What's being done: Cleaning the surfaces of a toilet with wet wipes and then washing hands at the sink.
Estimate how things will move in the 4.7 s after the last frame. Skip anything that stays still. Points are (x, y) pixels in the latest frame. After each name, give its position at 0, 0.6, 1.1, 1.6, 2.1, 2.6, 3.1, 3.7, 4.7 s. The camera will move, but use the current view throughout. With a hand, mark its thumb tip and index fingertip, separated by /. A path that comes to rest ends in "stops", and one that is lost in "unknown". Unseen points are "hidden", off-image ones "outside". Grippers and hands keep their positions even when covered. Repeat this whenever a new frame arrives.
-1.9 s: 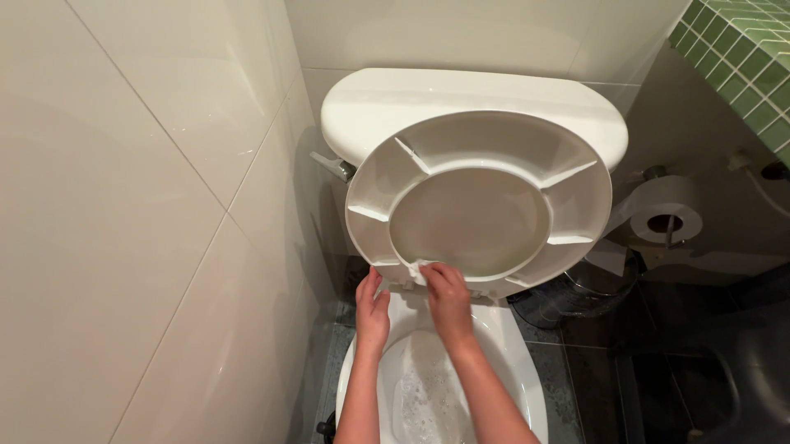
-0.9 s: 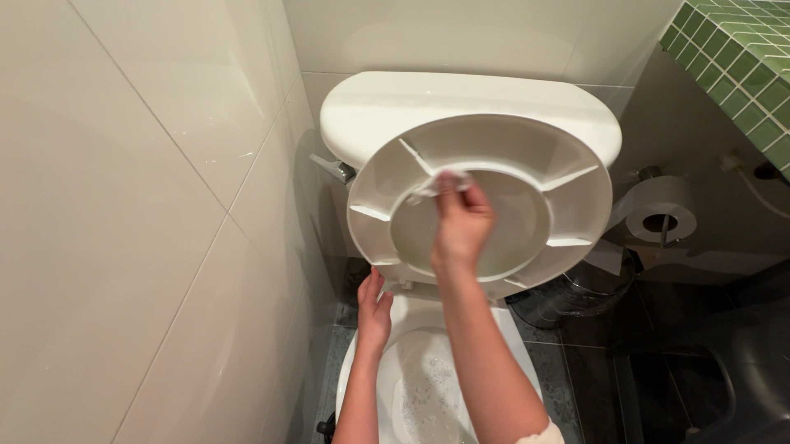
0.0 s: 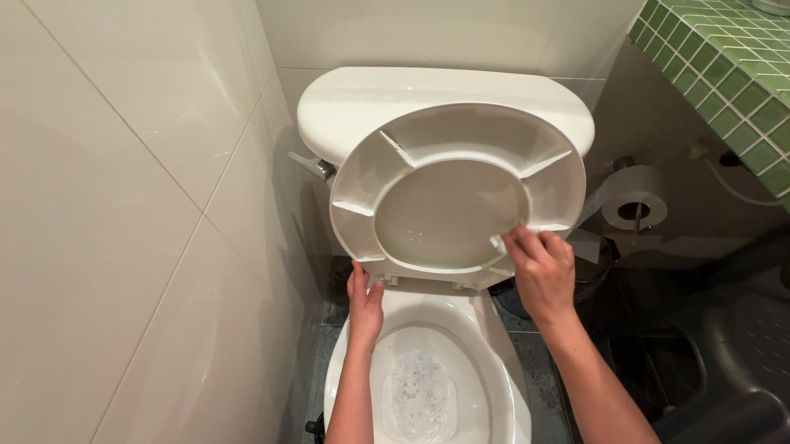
crumpled white wet wipe: (501, 243) (513, 190) (577, 182) (608, 272) outside (402, 317) (357, 330) (337, 415) (426, 297)
white toilet seat: (454, 201) (454, 201) (453, 201) (454, 265) (428, 420) (422, 405) stops
left hand: (378, 286)/(354, 263) (380, 288)/(354, 265) (369, 272)/(334, 248) (299, 290)/(316, 261) outside/(313, 415) (326, 442)/(319, 419) (324, 408)/(325, 392) (307, 415)/(312, 407) (331, 441)/(339, 430)
right hand: (514, 244)/(508, 238) (509, 191)/(518, 191) (575, 181)/(591, 178) (585, 272)/(599, 258) outside (406, 315)/(407, 323) (366, 339)/(362, 324) (357, 424)/(340, 422) (435, 302)/(428, 296)

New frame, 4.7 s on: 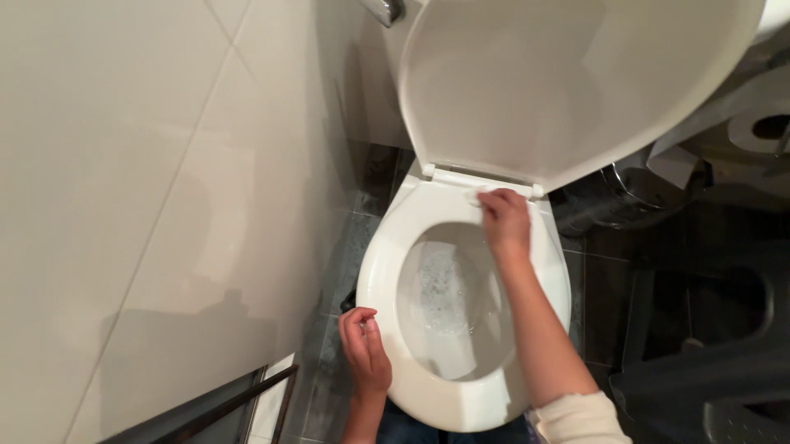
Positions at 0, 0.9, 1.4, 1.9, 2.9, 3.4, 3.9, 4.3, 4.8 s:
crumpled white wet wipe: (476, 199) (510, 218) (526, 333) (493, 402) (398, 366) (413, 241) (381, 274) (458, 177) (523, 188)
left hand: (367, 323)/(375, 314) (367, 324)/(373, 314) (367, 323)/(375, 317) (363, 325)/(373, 319) (333, 345)/(340, 335) (340, 346)/(343, 337) (340, 346)/(348, 337) (344, 345)/(349, 338) (346, 342)/(352, 333)
right hand: (486, 205)/(479, 197) (524, 225)/(515, 214) (541, 347)/(530, 336) (508, 413)/(494, 403) (406, 370)/(404, 362) (412, 242)/(420, 241) (389, 277)/(387, 271) (471, 190)/(467, 180) (527, 201)/(525, 190)

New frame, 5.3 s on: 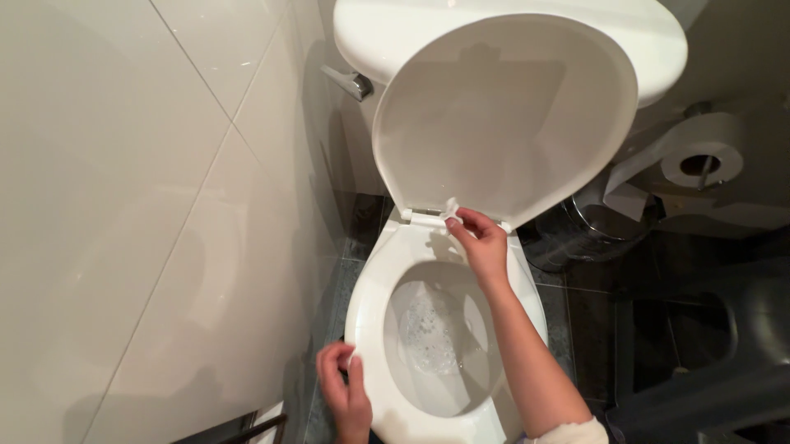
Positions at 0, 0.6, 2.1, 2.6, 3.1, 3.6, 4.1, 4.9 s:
crumpled white wet wipe: (451, 211) (464, 270) (477, 266) (485, 257) (510, 142) (541, 179) (562, 151) (425, 173)
left hand: (354, 358)/(352, 350) (457, 268)/(450, 267) (478, 266)/(451, 227) (472, 252)/(474, 244) (496, 174)/(511, 148) (530, 203)/(546, 192) (536, 173)/(574, 160) (402, 188)/(430, 176)
right hand: (451, 221)/(457, 212) (484, 271)/(478, 270) (488, 261)/(481, 247) (475, 274)/(493, 237) (522, 172)/(532, 146) (588, 256)/(604, 249) (577, 268)/(592, 259) (562, 281)/(573, 271)

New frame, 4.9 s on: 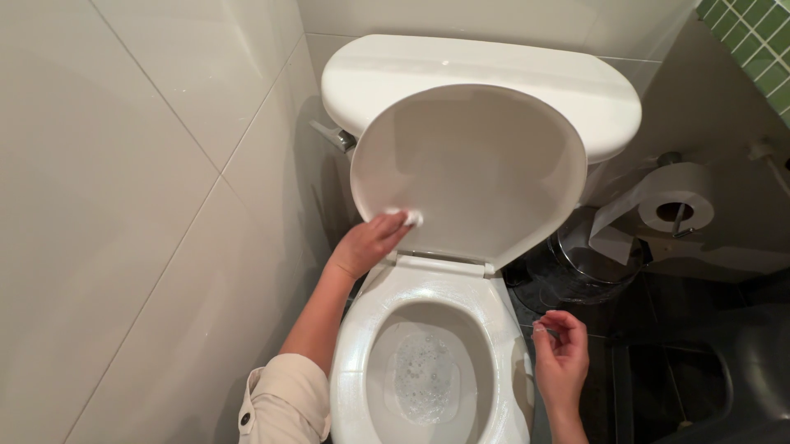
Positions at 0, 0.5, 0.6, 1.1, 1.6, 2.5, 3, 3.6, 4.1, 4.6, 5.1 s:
crumpled white wet wipe: (406, 217) (394, 155) (384, 187) (410, 191) (483, 225) (569, 105) (364, 175) (380, 152) (593, 147) (484, 264) (434, 254)
left hand: (385, 231)/(411, 221) (378, 169)/(389, 158) (370, 195)/(382, 189) (395, 204)/(407, 193) (469, 237)/(486, 230) (543, 120)/(565, 109) (362, 181)/(351, 170) (370, 156)/(368, 133) (579, 167)/(607, 150) (473, 276)/(483, 269) (420, 267)/(436, 257)
right hand: (540, 326)/(550, 316) (522, 326)/(528, 317) (505, 323)/(508, 317) (501, 327)/(504, 319) (507, 332)/(511, 323) (515, 334)/(521, 327) (509, 338)/(514, 332) (517, 335)/(524, 328) (529, 341)/(532, 334) (515, 348)/(519, 342) (507, 347)/(510, 341)

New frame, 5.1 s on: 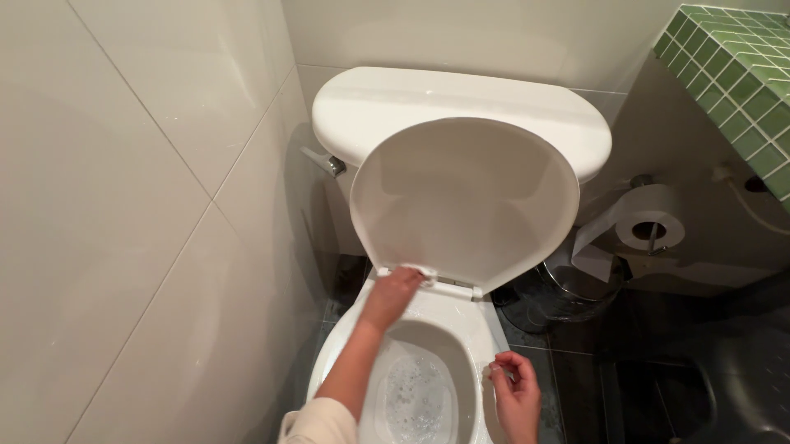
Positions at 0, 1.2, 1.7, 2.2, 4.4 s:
crumpled white wet wipe: (421, 274) (395, 287) (347, 320) (313, 440) (542, 263)
left hand: (407, 288)/(422, 277) (392, 296)/(388, 293) (340, 348)/(346, 335) (303, 416)/(307, 405) unknown
right hand: (495, 366)/(498, 359) (417, 323)/(415, 295) (357, 342)/(351, 331) outside/(317, 440) (559, 407)/(556, 406)

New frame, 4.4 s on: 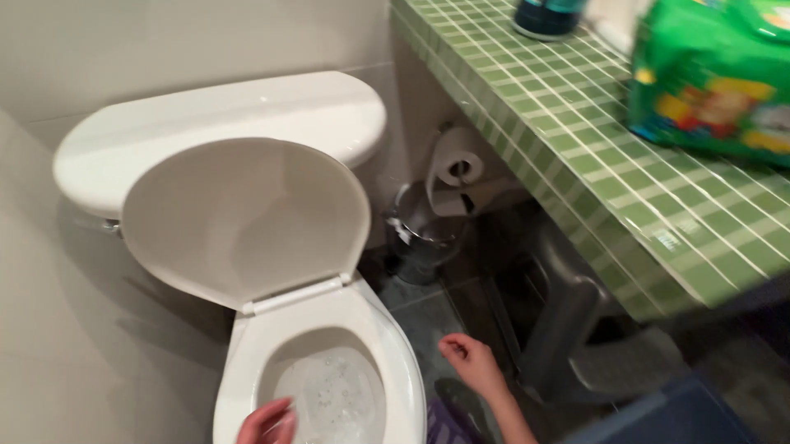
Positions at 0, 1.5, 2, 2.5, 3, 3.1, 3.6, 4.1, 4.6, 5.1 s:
green wet wipes pack: (716, 80) (637, 149) (646, 154) (642, 163) (629, 164) (630, 163) (624, 163) (639, 164) stops
right hand: (442, 347)/(441, 347) outside outside outside outside outside outside outside outside outside

